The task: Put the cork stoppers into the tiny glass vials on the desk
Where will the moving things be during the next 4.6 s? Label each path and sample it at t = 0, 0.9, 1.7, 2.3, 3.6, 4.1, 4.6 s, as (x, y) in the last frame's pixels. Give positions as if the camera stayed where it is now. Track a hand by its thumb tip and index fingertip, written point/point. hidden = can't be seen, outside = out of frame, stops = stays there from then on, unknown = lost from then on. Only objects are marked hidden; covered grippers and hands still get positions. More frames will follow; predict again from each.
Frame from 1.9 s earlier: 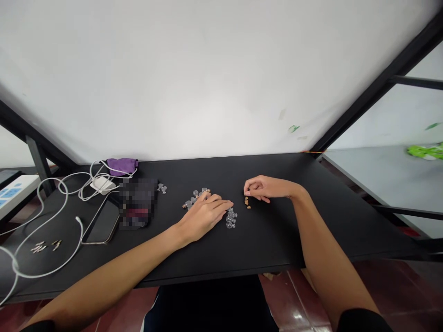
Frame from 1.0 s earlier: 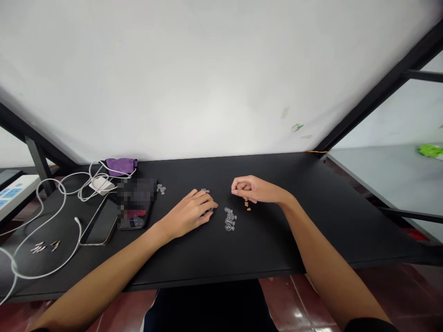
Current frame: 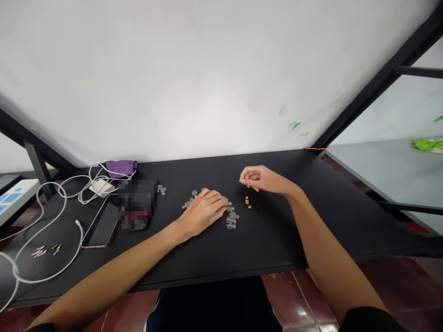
tiny glass vial: hidden hidden (216, 198) (222, 198) (226, 206) (226, 206) hidden
small cork stopper: (241, 182) (244, 196) hidden hidden hidden hidden hidden
small cork stopper: hidden hidden (220, 196) (224, 196) (244, 195) hidden hidden
left hand: (226, 208)/(230, 207) (207, 196)/(210, 193) (217, 200)/(223, 195) (218, 202)/(222, 200) (209, 215)/(210, 208) (216, 207)/(215, 206) (219, 208)/(218, 202)
right hand: (240, 182)/(244, 183) (241, 188)/(245, 191) (226, 190)/(226, 195) (222, 195)/(228, 199) (242, 191)/(247, 193) (229, 194)/(234, 197) (217, 201)/(220, 205)

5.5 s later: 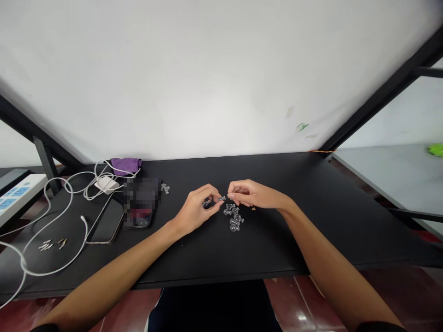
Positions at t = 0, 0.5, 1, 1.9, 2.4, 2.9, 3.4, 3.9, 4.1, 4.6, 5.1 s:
tiny glass vial: (223, 199) (223, 204) (226, 217) stops
tiny glass vial: hidden hidden hidden hidden hidden hidden (207, 205) (214, 199) (215, 200) (213, 204) (213, 204)
small cork stopper: (229, 196) (248, 193) (248, 195) hidden hidden hidden hidden hidden hidden hidden hidden
small cork stopper: hidden hidden hidden hidden hidden hidden hidden (218, 198) (220, 198) (245, 182) (246, 187)
left hand: (222, 200)/(221, 200) (221, 205)/(221, 205) (224, 219)/(222, 218) (214, 201)/(216, 202) (212, 200)/(214, 200) (210, 205)/(209, 202) (210, 206)/(211, 207) (217, 202)/(217, 201) (216, 201)/(214, 203) (217, 207)/(216, 207) (218, 207)/(216, 206)
right hand: (228, 196)/(233, 200) (247, 194)/(251, 195) (246, 194)/(249, 195) (238, 197)/(239, 195) (238, 196)/(240, 194) (247, 196)/(246, 196) (233, 195)/(233, 196) (218, 201)/(224, 206) (220, 197)/(225, 203) (244, 182)/(251, 188) (244, 188)/(253, 191)

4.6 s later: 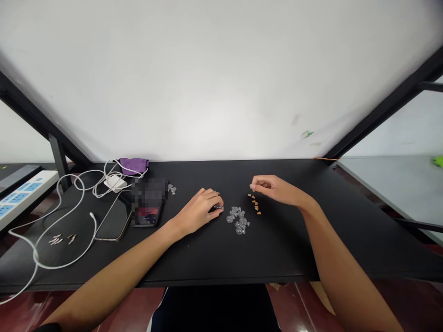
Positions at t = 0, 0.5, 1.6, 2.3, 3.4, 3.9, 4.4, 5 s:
small cork stopper: (251, 186) (252, 191) (252, 192) (251, 192) (254, 196) stops
left hand: (223, 210)/(221, 209) (224, 209)/(222, 208) (222, 201)/(223, 204) (222, 200)/(223, 202) stops
right hand: (250, 186)/(257, 192) (250, 192)/(259, 196) (248, 193)/(254, 196) (248, 193)/(254, 197) (254, 199)/(258, 200) (257, 196)/(261, 197) (257, 194)/(262, 194) (254, 194)/(258, 197)

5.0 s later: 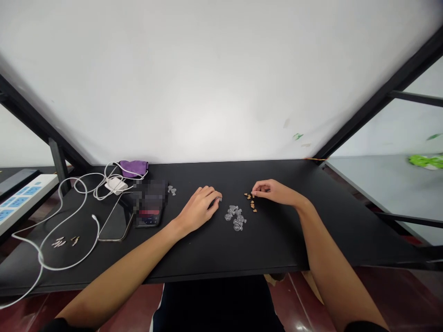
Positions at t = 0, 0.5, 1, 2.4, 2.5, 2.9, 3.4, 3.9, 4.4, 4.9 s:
left hand: (219, 199)/(223, 200) (218, 200)/(223, 200) (214, 197)/(219, 197) (213, 195)/(219, 188) (214, 196)/(220, 189) (215, 195)/(221, 189) (209, 190)/(210, 193) (211, 196)/(215, 194) stops
right hand: (251, 193)/(255, 196) (250, 190)/(254, 194) (252, 186)/(254, 193) (249, 186)/(247, 188) (249, 186)/(246, 188) (249, 186)/(247, 189) (249, 184)/(247, 189) (246, 190)/(245, 191) (220, 194)/(220, 195) (215, 194)/(215, 194)

